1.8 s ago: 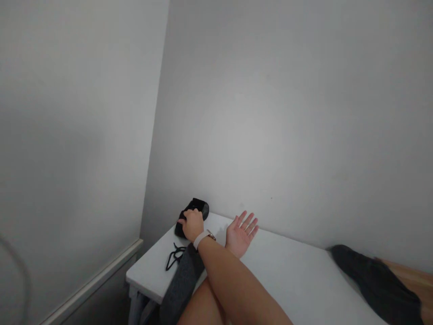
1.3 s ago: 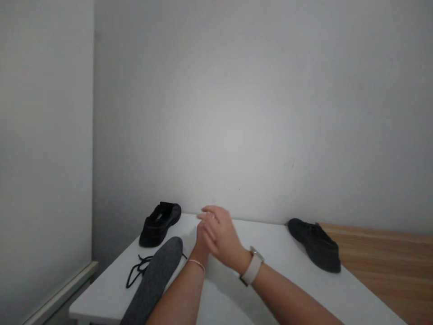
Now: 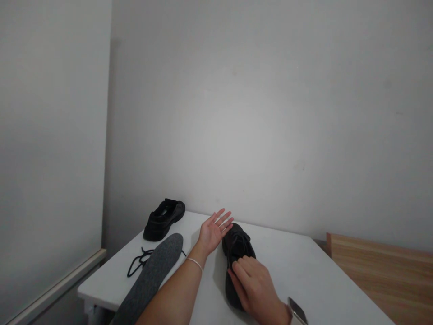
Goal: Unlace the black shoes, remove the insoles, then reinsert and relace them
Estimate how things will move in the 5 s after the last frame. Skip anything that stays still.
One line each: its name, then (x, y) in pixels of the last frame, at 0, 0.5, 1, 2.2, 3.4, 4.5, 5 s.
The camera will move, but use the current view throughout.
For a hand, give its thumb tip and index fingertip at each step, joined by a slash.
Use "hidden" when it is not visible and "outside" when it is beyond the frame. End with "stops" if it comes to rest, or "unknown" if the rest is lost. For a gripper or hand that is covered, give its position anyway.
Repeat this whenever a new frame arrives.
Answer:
black shoelace: (238, 238) (237, 240) (239, 239) (240, 239) (245, 245) stops
left hand: (216, 214)/(224, 210) (221, 216)/(229, 211) (212, 213)/(219, 208) (216, 213)/(222, 209) (233, 222)/(236, 230) (237, 232)/(234, 235) (236, 236)/(234, 238)
right hand: (234, 272)/(234, 279) (229, 271)/(230, 275) (250, 228)/(251, 231) (245, 234)/(244, 236) (256, 236)/(254, 238) (253, 237)/(254, 242) (254, 240)/(254, 243)

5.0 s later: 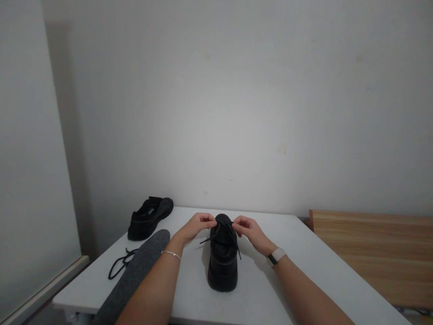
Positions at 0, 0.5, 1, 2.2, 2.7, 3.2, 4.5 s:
left hand: (217, 224)/(216, 226) (217, 222)/(215, 227) (215, 217)/(213, 222) (207, 209)/(208, 216) (215, 220)/(213, 224) stops
right hand: (233, 225)/(235, 228) (234, 225)/(235, 229) (236, 221)/(237, 225) (244, 213)/(244, 223) (235, 224)/(234, 226) stops

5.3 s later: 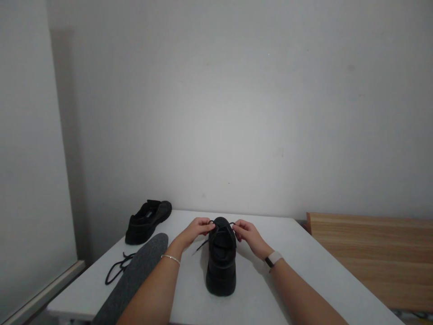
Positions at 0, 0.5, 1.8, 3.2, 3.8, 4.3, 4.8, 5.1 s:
left hand: (216, 226)/(211, 231) (216, 225)/(213, 230) (201, 208)/(203, 210) (217, 223)/(213, 227) (217, 223)/(216, 227) stops
right hand: (233, 226)/(235, 232) (233, 227)/(236, 233) (245, 215)/(244, 219) (232, 227)/(233, 231) stops

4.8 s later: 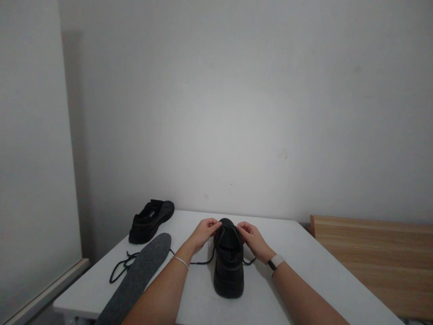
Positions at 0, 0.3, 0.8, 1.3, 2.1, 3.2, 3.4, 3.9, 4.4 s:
left hand: (222, 224)/(222, 229) (222, 227)/(221, 228) (222, 224)/(220, 227) (220, 223)/(219, 228) (221, 224)/(219, 227) (221, 223)/(218, 231) (222, 224)/(218, 231) (218, 220)/(213, 229) (218, 219)/(212, 228)

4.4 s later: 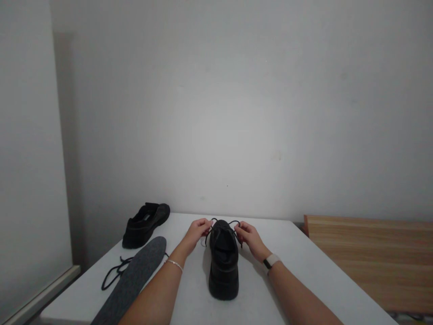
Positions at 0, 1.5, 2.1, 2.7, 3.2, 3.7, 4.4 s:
left hand: (213, 221)/(208, 230) (210, 217)/(206, 227) (215, 222)/(209, 230) (216, 225)/(211, 233) (213, 221)/(209, 229) (211, 218)/(207, 227) (202, 212)/(202, 221)
right hand: (235, 227)/(238, 232) (238, 225)/(239, 231) (235, 227)/(237, 232) (235, 228)/(236, 233) (236, 226)/(237, 232) (238, 224)/(240, 230) (250, 216)/(250, 222)

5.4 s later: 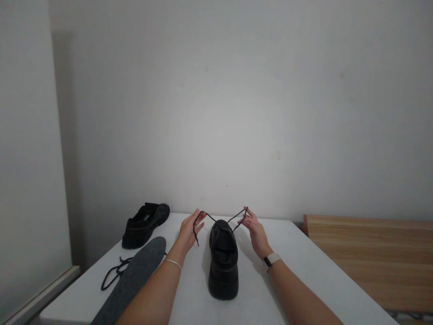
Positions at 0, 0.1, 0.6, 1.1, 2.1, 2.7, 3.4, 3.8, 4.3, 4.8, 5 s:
black shoelace: (223, 223) (223, 222) (224, 232) (222, 229) (224, 229) (226, 227) (227, 226) (226, 224) (228, 222) (226, 218) (226, 215)
left hand: (199, 211)/(201, 214) (198, 210)/(200, 215) (203, 212)/(203, 222) (217, 225)/(217, 227) (216, 223)/(216, 226) (217, 223)/(218, 226) (217, 224)/(217, 226) (215, 221)/(214, 224) (215, 225)/(213, 223) (207, 218)/(205, 219) (200, 212)/(199, 214)
right hand: (246, 221)/(241, 222) (247, 221)/(243, 226) (241, 236)/(241, 242) (238, 234)/(233, 216) (233, 229)/(232, 230) (235, 226)/(235, 227) (237, 224)/(236, 222) (239, 223)/(238, 223) (244, 220)/(245, 221) (248, 218)/(250, 218) (253, 217)/(255, 217)

